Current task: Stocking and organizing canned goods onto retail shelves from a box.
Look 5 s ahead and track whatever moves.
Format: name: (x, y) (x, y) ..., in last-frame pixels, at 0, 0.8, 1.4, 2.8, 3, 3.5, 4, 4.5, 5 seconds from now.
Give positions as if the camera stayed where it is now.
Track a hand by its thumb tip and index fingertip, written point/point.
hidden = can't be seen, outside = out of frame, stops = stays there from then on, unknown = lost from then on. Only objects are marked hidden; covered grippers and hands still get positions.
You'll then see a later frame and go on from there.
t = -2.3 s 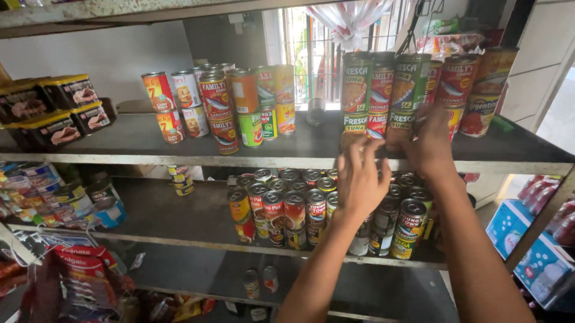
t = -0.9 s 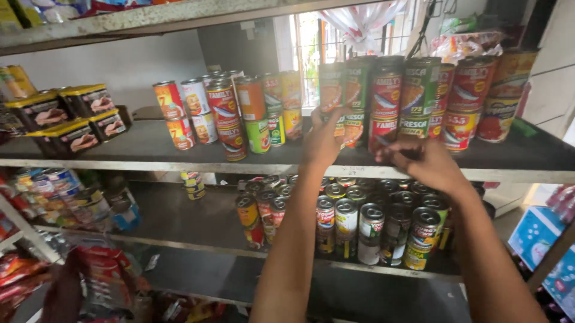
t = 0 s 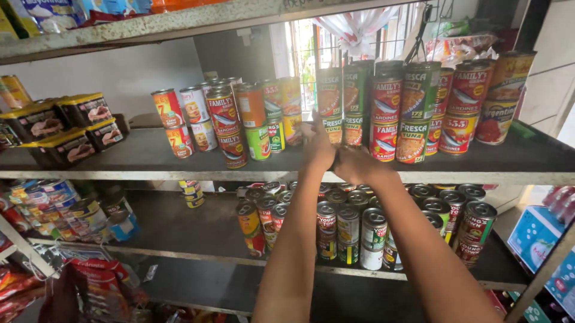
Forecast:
green Fresca tuna can: (330, 92) (330, 90) (328, 90) (333, 84) stops
left hand: (331, 143)/(309, 108) (342, 139)/(329, 125) (342, 141)/(321, 115) (338, 139)/(338, 133) (338, 137)/(329, 122) (341, 135)/(339, 122) outside outside outside
right hand: (336, 163)/(333, 149) (335, 161)/(337, 148) (335, 162)/(338, 149) (335, 159)/(341, 150) (336, 161)/(341, 150) (346, 167)/(348, 148) outside outside outside

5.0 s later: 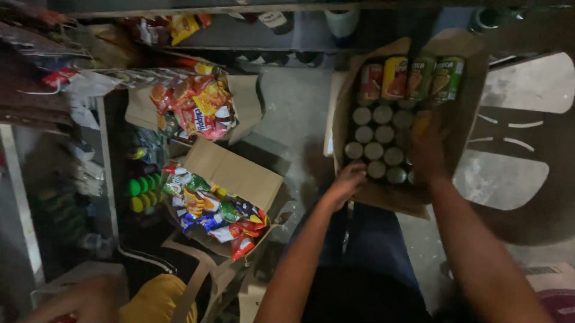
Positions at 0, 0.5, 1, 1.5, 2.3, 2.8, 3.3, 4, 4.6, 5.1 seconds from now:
yellow Argentina can: (422, 128) (395, 125) hidden hidden hidden hidden hidden hidden hidden hidden
yellow Argentina can: (394, 78) (394, 78) (394, 78) (394, 78) (394, 78) (394, 78) (387, 82) (388, 115) hidden hidden
left hand: (364, 173)/(365, 165) (374, 139)/(394, 141) unknown
right hand: (404, 142)/(420, 115) (412, 141)/(396, 133) unknown

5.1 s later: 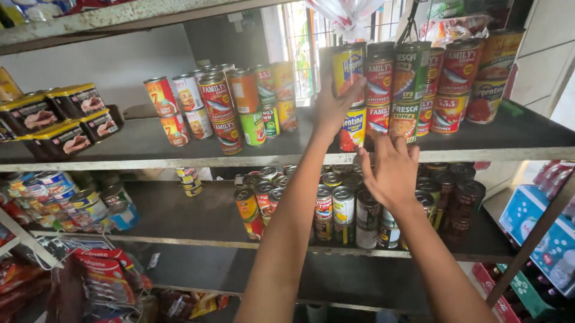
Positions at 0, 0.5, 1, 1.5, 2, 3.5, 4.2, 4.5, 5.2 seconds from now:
left hand: (364, 83)/(345, 69) (364, 94)/(338, 74) (362, 104)/(344, 89) (351, 114)/(345, 107) (357, 125)/(344, 103) (354, 112)/(324, 86) (361, 298)/(364, 282) outside outside
right hand: (361, 151)/(370, 132) (359, 151)/(367, 134) (359, 153)/(369, 144) (359, 156)/(360, 147) (360, 157)/(361, 150) (358, 160)/(358, 152) (373, 311)/(369, 296) outside outside/(361, 315)

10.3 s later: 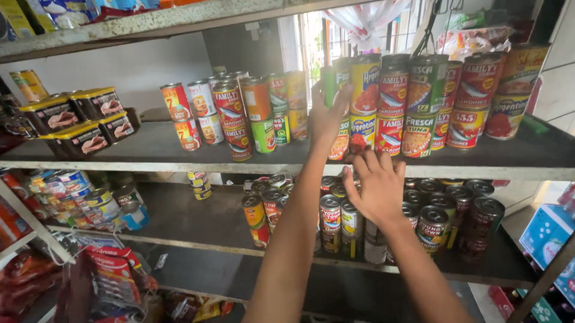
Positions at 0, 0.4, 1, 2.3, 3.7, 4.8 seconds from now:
green Fresca tuna can: (337, 87) (337, 110) hidden hidden hidden hidden
red Family's sardines can: outside outside outside (377, 275) hidden hidden
left hand: (350, 87)/(326, 79) (354, 211)/(332, 191) outside (350, 274)/(368, 262) outside outside
right hand: (346, 173)/(354, 162) (385, 217)/(386, 200) outside (359, 295)/(373, 258) outside outside

